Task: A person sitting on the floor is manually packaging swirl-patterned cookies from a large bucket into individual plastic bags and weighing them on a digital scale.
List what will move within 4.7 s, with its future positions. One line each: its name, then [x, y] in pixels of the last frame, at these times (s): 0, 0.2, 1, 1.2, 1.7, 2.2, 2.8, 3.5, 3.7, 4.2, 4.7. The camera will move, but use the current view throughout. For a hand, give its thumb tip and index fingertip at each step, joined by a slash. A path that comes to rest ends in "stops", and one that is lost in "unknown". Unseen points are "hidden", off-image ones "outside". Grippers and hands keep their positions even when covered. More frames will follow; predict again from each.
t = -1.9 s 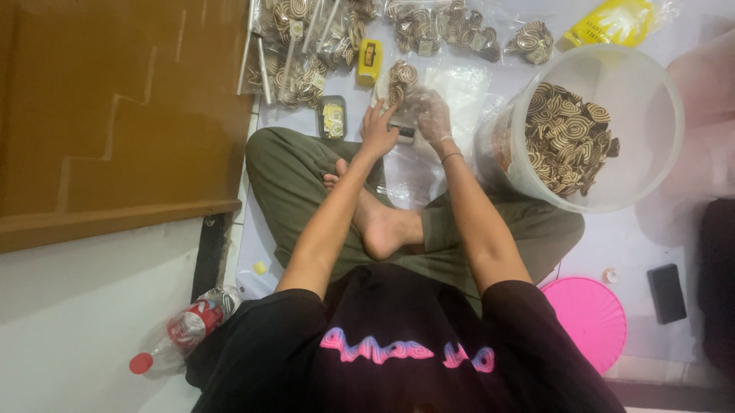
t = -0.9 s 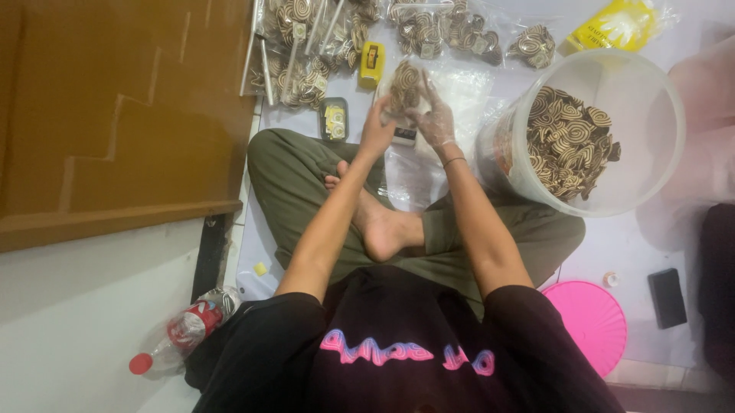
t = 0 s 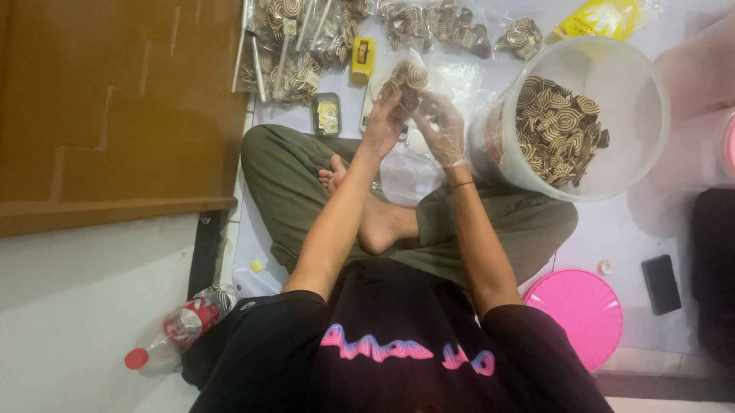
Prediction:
left hand: [401, 91]/[402, 79] [392, 89]/[400, 82] [388, 95]/[401, 95] [391, 105]/[401, 103] [403, 108]/[404, 101] [405, 127]/[404, 120] [434, 160]/[442, 145] [520, 126]/[505, 95] stops
right hand: [407, 112]/[420, 87] [408, 114]/[421, 89] [408, 101]/[411, 97] [405, 98]/[405, 75] [409, 95]/[417, 95] [448, 105]/[448, 105] [560, 115]/[563, 118] [547, 127]/[544, 119] [543, 123]/[543, 104] [535, 120]/[532, 121] [549, 120]/[544, 115]

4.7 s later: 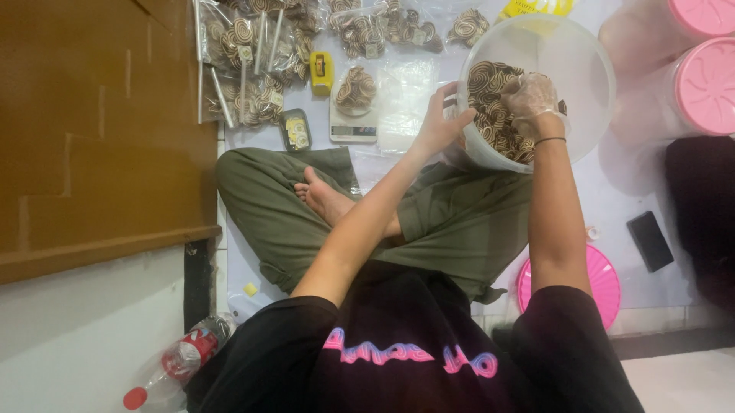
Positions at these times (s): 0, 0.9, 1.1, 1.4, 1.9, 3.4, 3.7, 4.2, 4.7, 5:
clear plastic bag of swirl cookies: [356, 88] [356, 88] [356, 88] [356, 88] [356, 88] [356, 88] [356, 88] [355, 88] [344, 79] [354, 101]
swirl cookie piece: hidden [413, 103] [402, 97] [380, 90] hidden hidden hidden hidden hidden hidden
left hand: [474, 108]/[461, 84] [348, 139]/[349, 130] [313, 143]/[313, 132] [308, 142]/[309, 132] [305, 137]/[306, 128] [318, 145]/[319, 136] [322, 145]/[323, 135] [334, 145]/[335, 136] [313, 110]/[344, 104] [336, 102]/[352, 91]
right hand: [506, 100]/[500, 96] [419, 107]/[418, 107] [405, 96]/[410, 99] [387, 87]/[389, 82] [414, 109]/[414, 105] [407, 105]/[408, 97] [396, 93]/[400, 91] [369, 98]/[373, 96] [366, 73]/[364, 78] [379, 123]/[377, 102]

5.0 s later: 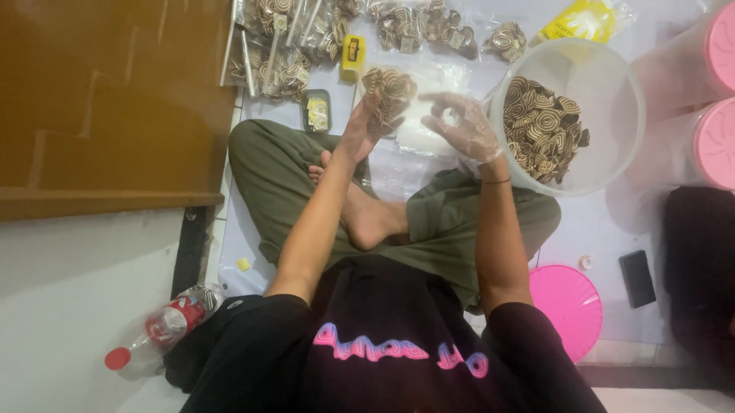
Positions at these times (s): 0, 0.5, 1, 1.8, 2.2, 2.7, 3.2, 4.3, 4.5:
clear plastic bag of swirl cookies: [388, 92] [366, 61] [420, 94] [412, 115] [410, 115] [415, 102] [413, 107] [422, 96] [424, 96]
left hand: [375, 90]/[392, 81] [363, 66]/[371, 53] [353, 76]/[351, 73] [386, 98]/[397, 95] [382, 100]/[398, 102] [399, 48]/[399, 50] [415, 61]/[424, 44] [420, 69]/[425, 68] [421, 72]/[427, 64]
right hand: [418, 119]/[420, 97] [448, 95]/[460, 76] [444, 93]/[445, 91] [435, 112]/[422, 117] [434, 104]/[424, 111] [433, 106]/[427, 104] [432, 103]/[426, 104] [443, 89]/[443, 69] [447, 92]/[441, 81]

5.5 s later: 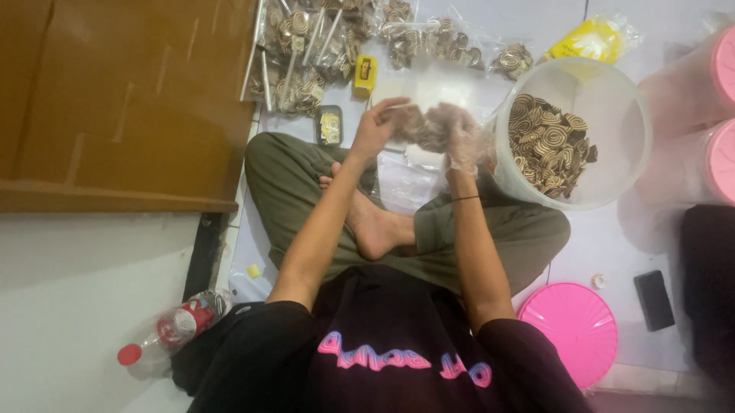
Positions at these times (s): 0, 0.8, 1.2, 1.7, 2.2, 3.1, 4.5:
clear plastic bag of swirl cookies: [424, 125] [427, 118] [422, 123] [427, 124] [429, 127] [439, 130] [460, 118]
small pale yellow sachet: hidden hidden hidden hidden [363, 69] hidden [424, 34]
left hand: [405, 115]/[409, 98] [325, 131]/[326, 123] [340, 126]/[332, 124] [330, 124]/[330, 123] [372, 77]/[363, 60] [466, 86]/[455, 87] [445, 63]/[446, 37]
right hand: [459, 109]/[449, 103] [460, 104]/[453, 98] [450, 105]/[443, 100] [454, 106]/[446, 103] [451, 111]/[446, 105] [457, 111]/[449, 110] [476, 114]/[477, 97]

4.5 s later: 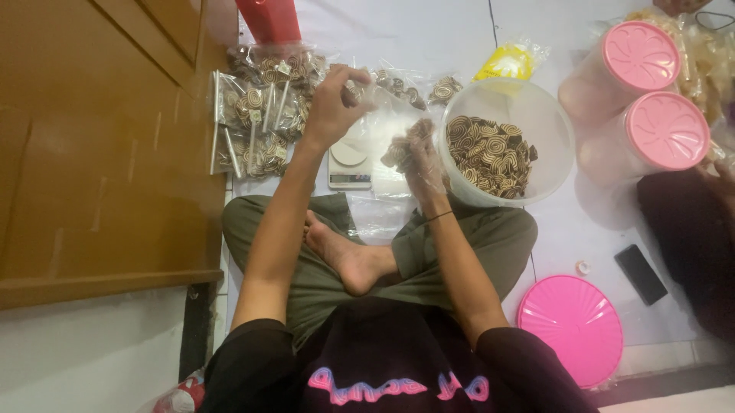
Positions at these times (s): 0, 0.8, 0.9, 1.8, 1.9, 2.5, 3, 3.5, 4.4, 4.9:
clear plastic bag of swirl cookies: [401, 147] [406, 139] [405, 139] [395, 141] [395, 144] [391, 151] [393, 155] [389, 153] [384, 151] [382, 158]
small pale yellow sachet: [350, 87] hidden hidden [393, 147] [391, 149] [398, 160] hidden hidden hidden hidden
left hand: [374, 105]/[368, 85] [371, 127]/[378, 116] [378, 134]/[379, 108] [389, 147]/[386, 135] [392, 152]/[390, 141] [395, 160]/[398, 145] [399, 170]/[402, 156] [396, 164]/[396, 159] [397, 169]/[402, 155] [388, 170]/[386, 157]
right hand: [413, 140]/[413, 127] [432, 120]/[409, 121] [431, 121]/[405, 120] [428, 114]/[411, 106] [432, 116]/[406, 107] [411, 129]/[399, 111] [411, 131]/[414, 119] [406, 136]/[407, 120] [393, 125]/[377, 125] [387, 141]/[367, 134]

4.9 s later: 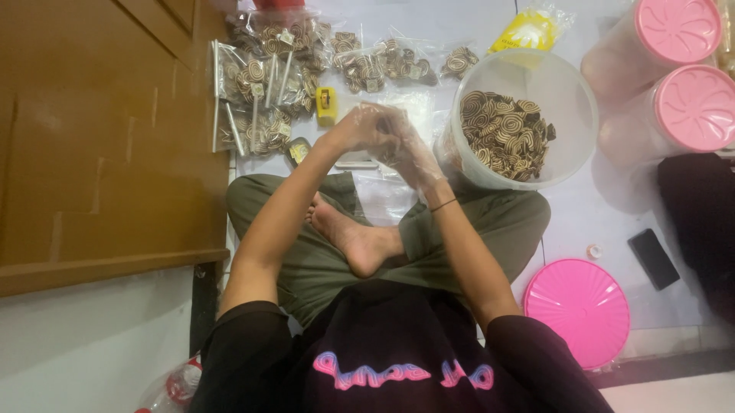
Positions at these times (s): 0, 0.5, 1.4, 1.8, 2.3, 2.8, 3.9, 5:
clear plastic bag of swirl cookies: [389, 137] [386, 137] [395, 123] [399, 123] [397, 127] [396, 134] [395, 146] [394, 145]
left hand: [396, 150]/[394, 135] [379, 136]/[377, 128] [379, 105]/[386, 100] [387, 111]/[384, 95] [379, 120]/[377, 115] [374, 120]/[374, 119] [381, 114]/[386, 112] [370, 119]/[376, 119]
right hand: [395, 118]/[374, 110] [410, 127]/[394, 124] [412, 127]/[420, 111] [404, 113]/[409, 108] [410, 112]/[420, 108] [405, 109]/[417, 110] [426, 104]/[432, 106] [418, 119]/[414, 116]

